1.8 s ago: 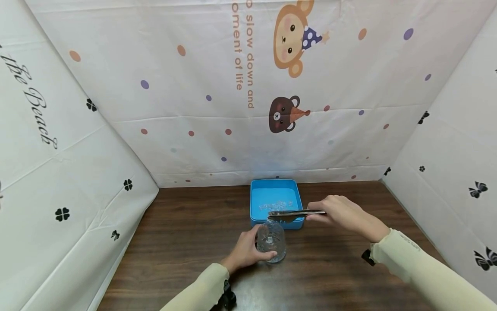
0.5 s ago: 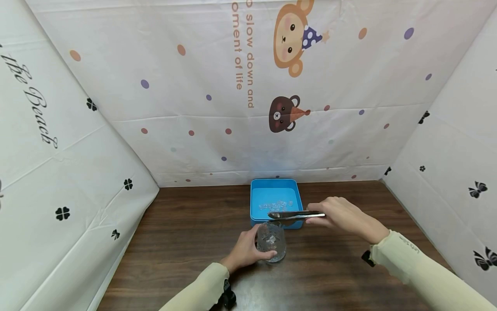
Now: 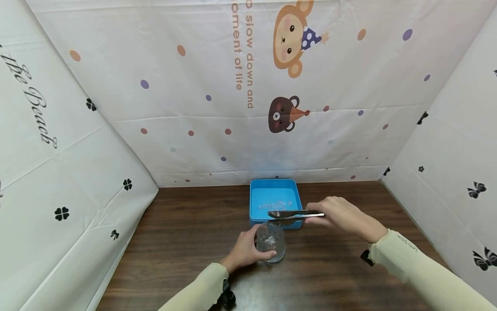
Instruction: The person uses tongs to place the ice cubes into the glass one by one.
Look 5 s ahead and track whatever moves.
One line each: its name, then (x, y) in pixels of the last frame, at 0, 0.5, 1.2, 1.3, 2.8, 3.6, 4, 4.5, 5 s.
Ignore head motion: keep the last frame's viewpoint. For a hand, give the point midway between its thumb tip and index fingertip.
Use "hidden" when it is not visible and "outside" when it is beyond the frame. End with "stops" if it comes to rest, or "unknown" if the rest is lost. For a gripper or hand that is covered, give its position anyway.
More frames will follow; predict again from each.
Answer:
metal tongs: (297, 214) (294, 207) (287, 195) (286, 195) (274, 198) (271, 199) (270, 199) stops
right hand: (309, 223) (308, 214) (300, 201) (299, 201) (284, 200) stops

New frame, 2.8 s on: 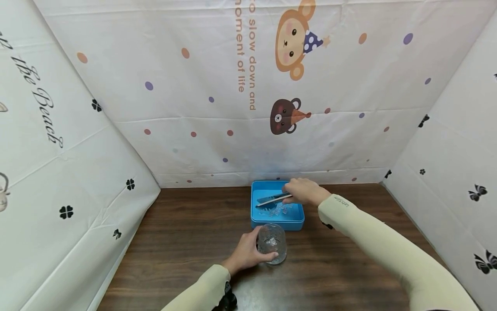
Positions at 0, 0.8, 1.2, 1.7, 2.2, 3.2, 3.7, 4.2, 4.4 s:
metal tongs: (276, 199) (272, 200) (271, 200) (269, 201) (269, 203) (275, 197) (281, 193) (287, 192) (287, 193)
clear ice cube: hidden hidden hidden hidden (260, 210) (260, 203) (263, 196) stops
right hand: (285, 201) (283, 201) (282, 201) (281, 201) (283, 202) (287, 201) (293, 196) (298, 196) (299, 199)

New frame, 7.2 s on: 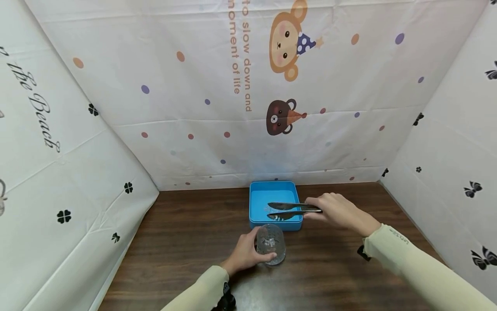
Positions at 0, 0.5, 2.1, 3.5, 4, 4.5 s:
metal tongs: (295, 209) (295, 201) (290, 199) (291, 203) (289, 196) (288, 189)
clear ice cube: hidden hidden hidden (286, 205) (281, 196) (274, 190)
right hand: (308, 215) (309, 208) (302, 202) (303, 205) (301, 200) (299, 192)

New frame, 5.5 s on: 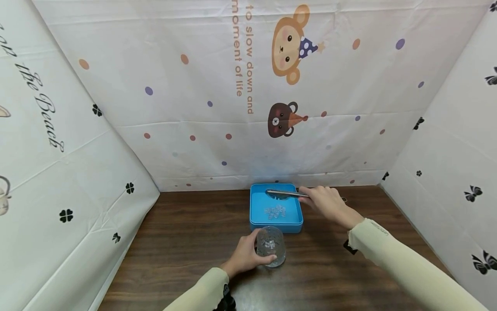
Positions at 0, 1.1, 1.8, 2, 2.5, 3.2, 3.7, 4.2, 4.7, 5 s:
metal tongs: (289, 194) (291, 224) (290, 222) (290, 222) (291, 221) (294, 203) (295, 197) (294, 198) stops
clear ice cube: (269, 194) (267, 227) hidden hidden hidden hidden hidden hidden hidden hidden
right hand: (304, 201) (306, 231) (300, 228) (300, 228) (301, 226) (307, 208) stops

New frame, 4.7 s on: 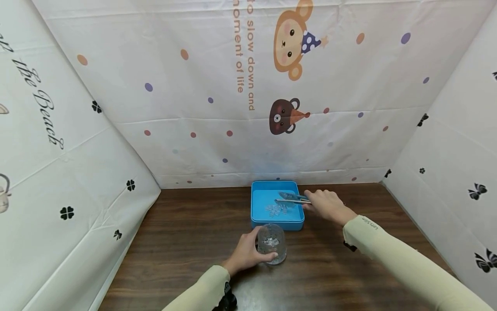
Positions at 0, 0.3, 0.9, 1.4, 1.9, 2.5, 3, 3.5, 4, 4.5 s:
metal tongs: (294, 199) (295, 199) (295, 201) (295, 200) (294, 199) (293, 192) (294, 193) (294, 199) (294, 215) (292, 219)
clear ice cube: hidden (281, 201) (281, 201) (282, 201) (280, 199) (275, 192) (275, 191) (272, 197) (270, 215) (268, 220)
right hand: (307, 203) (308, 204) (308, 207) (309, 208) (308, 205) (309, 202) (310, 201) (314, 210) (313, 225) (311, 229)

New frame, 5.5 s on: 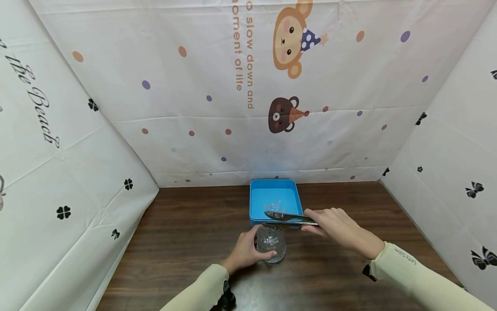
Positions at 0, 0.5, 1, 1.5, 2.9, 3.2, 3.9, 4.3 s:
metal tongs: (293, 219) (292, 212) (292, 198) (292, 190) (290, 193) stops
right hand: (307, 227) (306, 219) (305, 203) (304, 193) (302, 196) stops

